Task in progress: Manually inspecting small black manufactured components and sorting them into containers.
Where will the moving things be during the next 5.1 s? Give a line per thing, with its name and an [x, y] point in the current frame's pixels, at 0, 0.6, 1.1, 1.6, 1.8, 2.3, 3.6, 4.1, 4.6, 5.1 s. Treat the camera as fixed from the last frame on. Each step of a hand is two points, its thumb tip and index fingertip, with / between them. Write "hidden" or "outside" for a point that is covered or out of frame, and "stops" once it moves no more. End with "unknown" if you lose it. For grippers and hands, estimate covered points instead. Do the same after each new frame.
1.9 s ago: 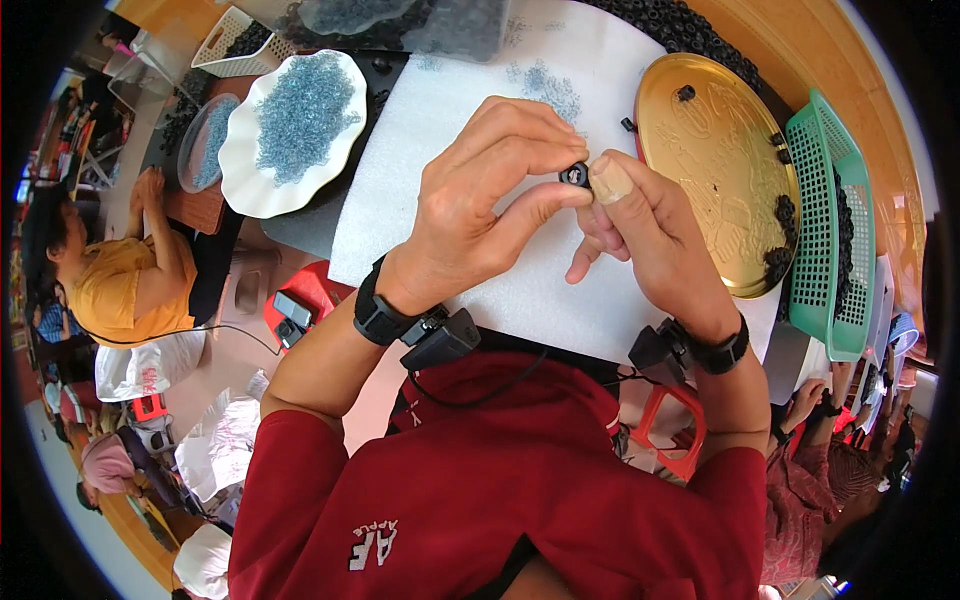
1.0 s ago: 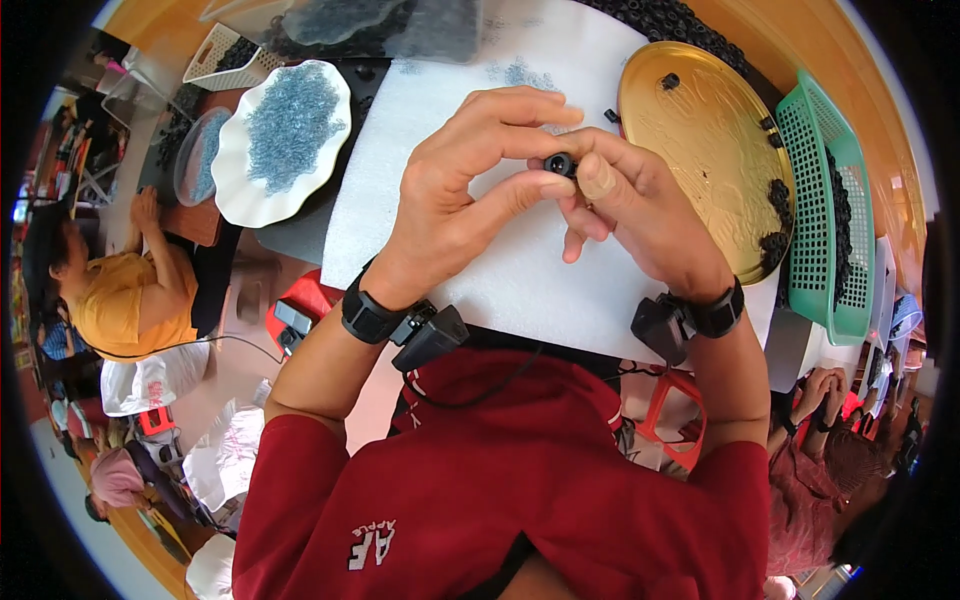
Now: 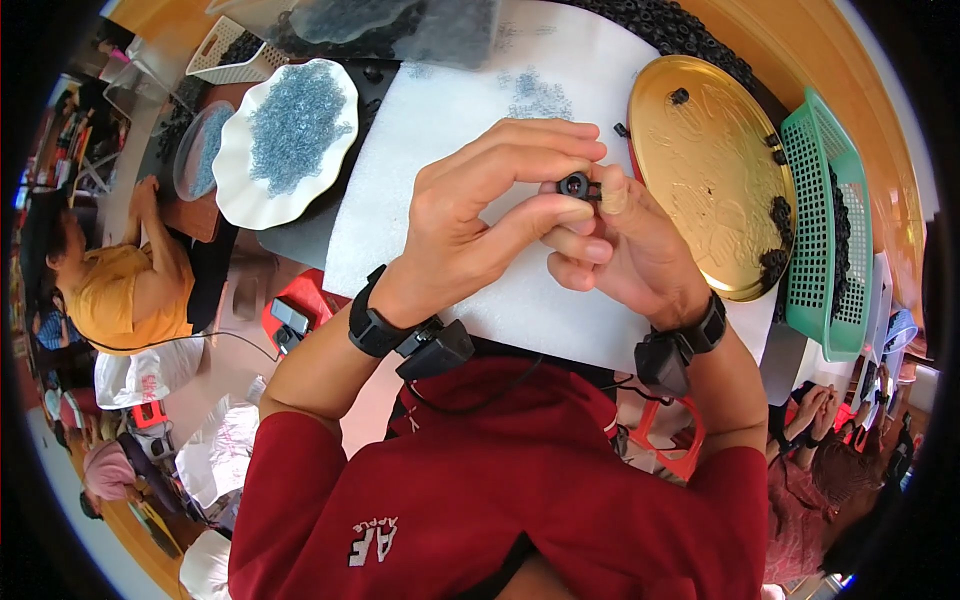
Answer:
black round plastic component: [576, 186] [580, 174] [585, 181] [600, 145] [610, 148] [608, 152] hidden hidden hidden hidden
black round plastic component: [679, 96] [679, 96] [679, 96] [679, 96] [679, 96] [679, 96] [679, 96] [678, 94] [555, 167] [513, 163]
left hand: [563, 204]/[584, 166] [564, 193]/[593, 157] [568, 197]/[588, 160] [622, 203]/[617, 113] [643, 198]/[623, 113] [646, 206]/[634, 120] [512, 188]/[516, 156] [514, 199]/[526, 166] [518, 196]/[532, 150] [511, 192]/[516, 149]
right hand: [619, 162]/[575, 213] [627, 151]/[575, 196] [628, 163]/[570, 199] [613, 160]/[581, 150] [609, 171]/[594, 141] [601, 176]/[597, 142] [819, 115]/[796, 92] [686, 107]/[680, 87] [574, 182]/[560, 157] [539, 180]/[519, 160]

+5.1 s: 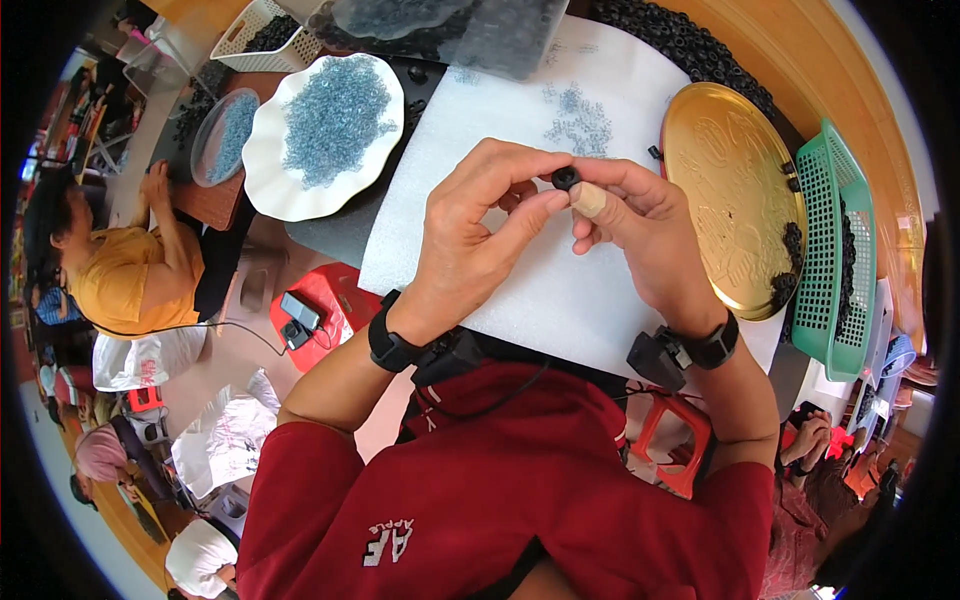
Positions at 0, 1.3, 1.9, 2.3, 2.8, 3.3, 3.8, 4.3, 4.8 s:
black round plastic component: [564, 177] [555, 180] [566, 189] [566, 187] [551, 172] [550, 173] [551, 176] [559, 186] [625, 170]
small black plastic insert: [655, 153] hidden hidden hidden hidden [652, 150] [597, 159] [587, 154] [652, 144]
left hand: [559, 204]/[567, 163] [548, 194]/[550, 162] [559, 202]/[562, 173] [557, 199]/[569, 171] [541, 180]/[556, 160] [539, 183]/[551, 160] [541, 181]/[557, 161] [552, 193]/[564, 164] [607, 169]/[618, 153]
right hand: [585, 195]/[565, 174] [635, 178]/[639, 167] [601, 202]/[601, 184] [601, 202]/[602, 186] [622, 190]/[599, 159] [667, 153]/[662, 138] [615, 172]/[609, 158] [609, 175]/[595, 144] [658, 159]/[650, 132]

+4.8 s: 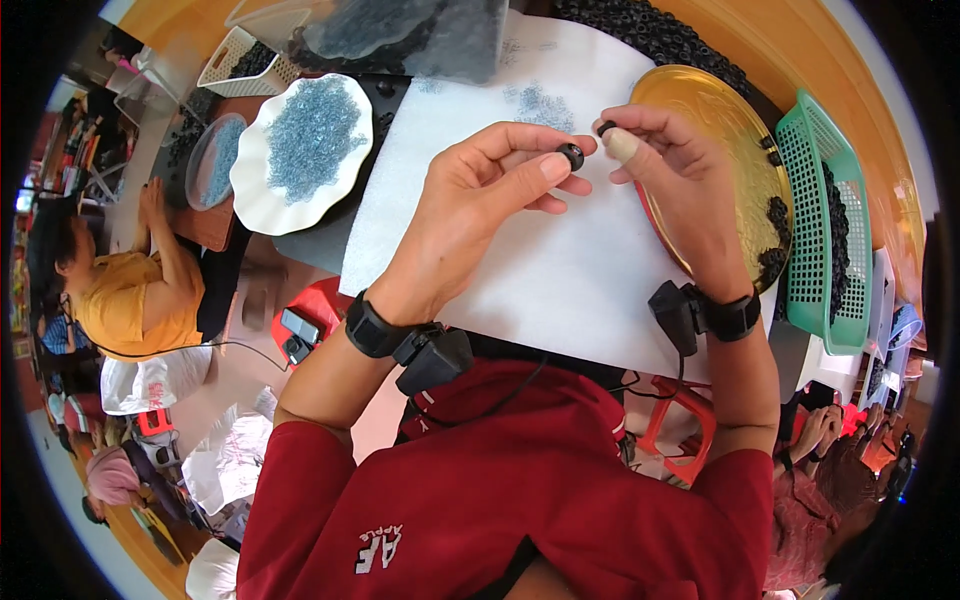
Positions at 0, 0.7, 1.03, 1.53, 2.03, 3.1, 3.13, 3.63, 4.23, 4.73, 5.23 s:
black round plastic component: [570, 156] [586, 161] [586, 165] [583, 167] [584, 169] [585, 168] [585, 169] [596, 177] [605, 192] [584, 165] [585, 165]
small black plastic insert: [606, 129] [604, 165] [606, 166] [598, 171] [596, 170] hidden hidden [611, 180] [605, 171] stops
left hand: [557, 158]/[571, 142] [580, 169]/[588, 148] [581, 174]/[591, 152] [586, 188]/[595, 155] [585, 189]/[594, 156] [587, 186]/[595, 158] [587, 185]/[595, 158] [586, 196]/[600, 160] [600, 205]/[621, 175] [578, 181]/[594, 149] [585, 184]/[597, 150]
right hand: [615, 144]/[605, 118] [628, 173]/[606, 153] [623, 170]/[607, 149] [609, 173]/[601, 160] [611, 175]/[605, 161] [615, 174]/[604, 163] [615, 172]/[604, 162] [626, 173]/[598, 176] [626, 181]/[577, 186] [613, 173]/[600, 168] [623, 171]/[606, 162]

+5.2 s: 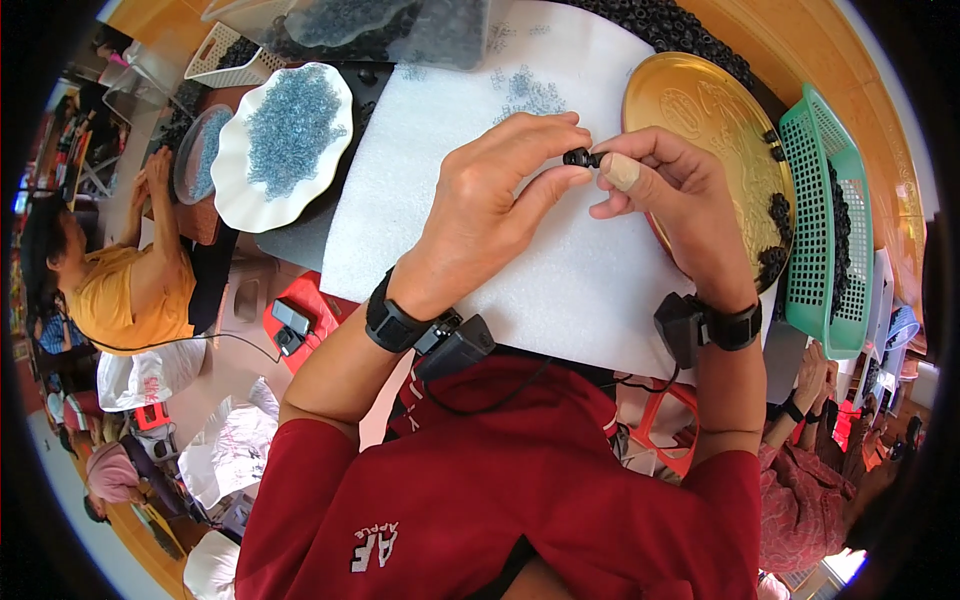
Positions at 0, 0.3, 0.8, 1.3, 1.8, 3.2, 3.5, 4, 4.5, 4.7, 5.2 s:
black round plastic component: [578, 157] [582, 169] [593, 184] [602, 199] [596, 192] [584, 160] [582, 157] [574, 155] [588, 178] [591, 183] [594, 184]
small black plastic insert: [597, 159] [597, 168] [608, 188] [616, 201] hidden [603, 157] [601, 157] [594, 155] [608, 182] stops
left hand: [577, 178]/[590, 142] [579, 184]/[592, 151] [585, 203]/[604, 166] [588, 204]/[617, 175] [583, 201]/[614, 172] [574, 176]/[590, 136] [573, 175]/[590, 137] [570, 174]/[580, 138] [580, 195]/[604, 156] stops
right hand: [618, 165]/[600, 154] [607, 172]/[601, 161] [624, 191]/[617, 187] [622, 206]/[586, 188] [611, 186]/[565, 176] [615, 164]/[604, 155] [616, 170]/[603, 150] [610, 173]/[595, 154] [622, 177]/[573, 191] [610, 173]/[570, 184] [634, 176]/[578, 183]

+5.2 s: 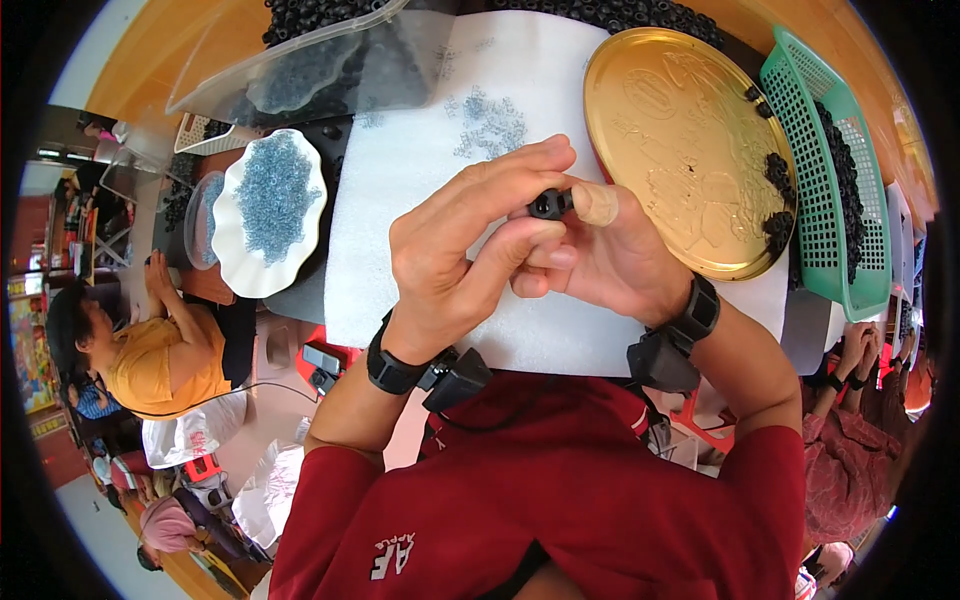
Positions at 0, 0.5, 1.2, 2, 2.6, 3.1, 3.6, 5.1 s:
black round plastic component: [547, 204] [534, 184] [546, 186] [546, 189] [540, 204] [549, 217] [541, 206] [562, 163]
small black plastic insert: [566, 199] [552, 180] hidden hidden hidden [570, 211] [557, 203] hidden
left hand: [546, 219]/[558, 175] [532, 205]/[538, 160] [544, 203]/[548, 169] [545, 206]/[545, 173] [539, 223]/[542, 183] [552, 240]/[556, 196] [539, 223]/[548, 178] [535, 201]/[542, 148]
right hand: [586, 186]/[530, 208] [564, 173]/[540, 204] [561, 175]/[565, 191] [561, 171]/[563, 206] [571, 174]/[531, 215] [593, 181]/[529, 218] [574, 184]/[534, 217] [588, 154]/[540, 166]

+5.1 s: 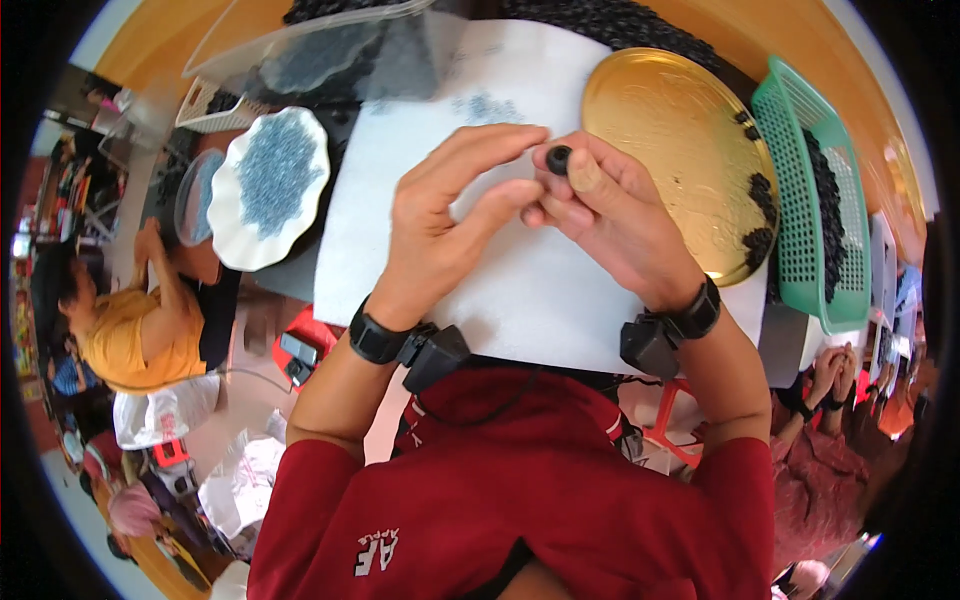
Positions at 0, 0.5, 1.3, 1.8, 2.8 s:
black round plastic component: [559, 159] [534, 172] [541, 190] [530, 195] [868, 149]
left hand: [531, 193]/[542, 144] [529, 192]/[540, 153] [540, 210]/[544, 174] [528, 210]/[532, 178] [514, 178]/[522, 148]
right hand: [584, 152]/[538, 161] [569, 155]/[533, 187] [556, 177]/[553, 191] [545, 179]/[559, 195] [882, 162]/[858, 162]

